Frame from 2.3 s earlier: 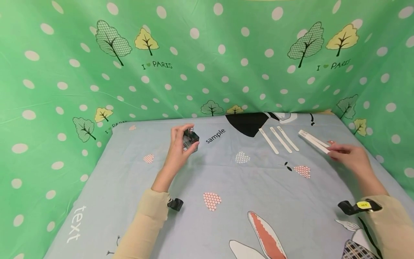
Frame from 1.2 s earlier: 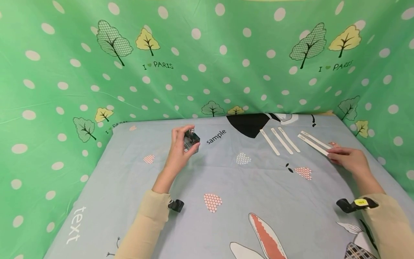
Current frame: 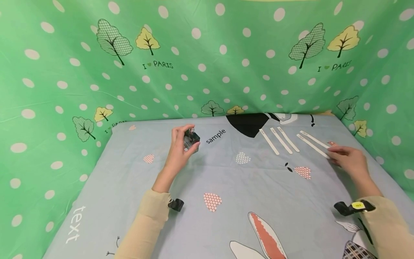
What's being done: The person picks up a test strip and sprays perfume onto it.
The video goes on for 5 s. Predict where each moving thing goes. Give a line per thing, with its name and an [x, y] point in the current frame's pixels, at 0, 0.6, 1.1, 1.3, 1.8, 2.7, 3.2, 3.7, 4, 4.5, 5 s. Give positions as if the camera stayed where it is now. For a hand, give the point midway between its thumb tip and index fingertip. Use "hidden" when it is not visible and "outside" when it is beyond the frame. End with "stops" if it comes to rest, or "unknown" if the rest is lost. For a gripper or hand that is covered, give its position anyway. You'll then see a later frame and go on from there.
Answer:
white paper test strip: [313, 146] [305, 140] stops
white paper test strip: [289, 140] [289, 140] [289, 140] [289, 140] [289, 140] [289, 140] [287, 138] [291, 136] [289, 132] [280, 132] [272, 132]
right hand: [329, 152] [320, 149] [309, 146] [307, 145] [301, 143] [296, 149] [296, 148] [303, 142] [300, 138] [293, 136] [286, 136]

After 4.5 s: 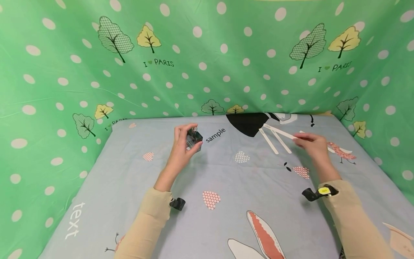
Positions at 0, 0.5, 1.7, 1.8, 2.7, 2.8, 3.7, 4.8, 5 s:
white paper test strip: [279, 132] [272, 131] [258, 129] [257, 129] [252, 128] [251, 127] [255, 127] [286, 131] [289, 132]
right hand: [292, 136] [286, 136] [273, 132] [273, 132] [267, 131] [267, 131] [270, 130] [300, 136] [303, 138]

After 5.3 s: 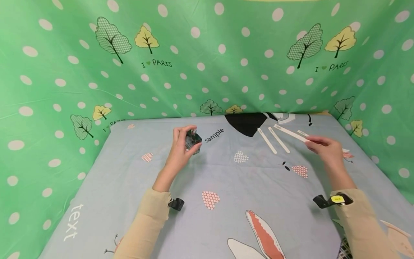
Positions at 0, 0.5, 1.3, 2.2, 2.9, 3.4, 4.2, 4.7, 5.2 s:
white paper test strip: [292, 133] [296, 137] [302, 143] [304, 149] [293, 142] stops
white paper test strip: [279, 140] [279, 140] [279, 140] [279, 140] [279, 140] [279, 140] [279, 140] [279, 138] [269, 128]
right hand: [304, 139] [309, 143] [314, 150] [324, 155] [305, 147] [296, 144] [289, 149] [289, 150] [280, 139]

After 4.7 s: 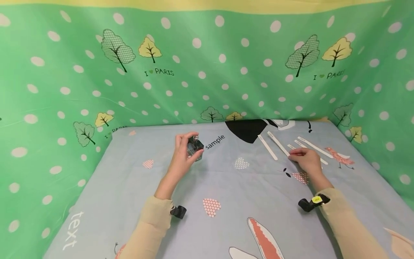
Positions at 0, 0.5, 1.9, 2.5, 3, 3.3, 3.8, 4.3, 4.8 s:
white paper test strip: [279, 144] [269, 134] [240, 131] [261, 132] [283, 137] [292, 144] [298, 154] [298, 161] [308, 174]
left hand: [197, 142] [198, 141] [197, 139] [191, 138] stops
right hand: [289, 155] [280, 145] [254, 138] [274, 140] [294, 147] [302, 155] [307, 165] [312, 170] [312, 162]

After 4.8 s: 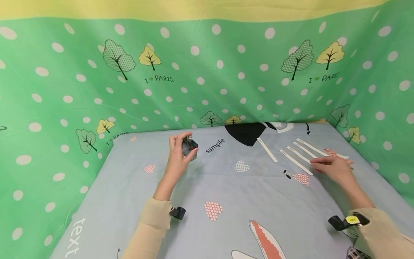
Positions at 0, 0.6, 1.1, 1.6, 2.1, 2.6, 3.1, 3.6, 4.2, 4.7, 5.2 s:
white paper test strip: [267, 150] [267, 150] [267, 150] [267, 150] [263, 148] [250, 140] [235, 139] [227, 138] [226, 138] [233, 137] [249, 141]
right hand: [310, 163] [284, 155] [277, 158] [275, 161] [273, 157] [262, 148] [249, 145] [242, 145] [241, 145] [248, 144] [264, 148]

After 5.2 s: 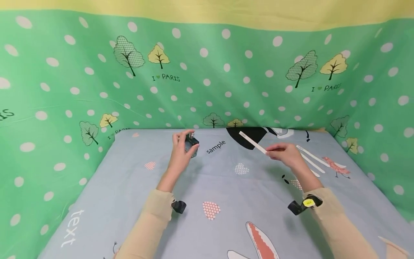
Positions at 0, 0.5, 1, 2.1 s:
white paper test strip: [254, 142] [269, 149] [279, 158] [285, 171]
right hand: [265, 151] [281, 159] [290, 168] [302, 178]

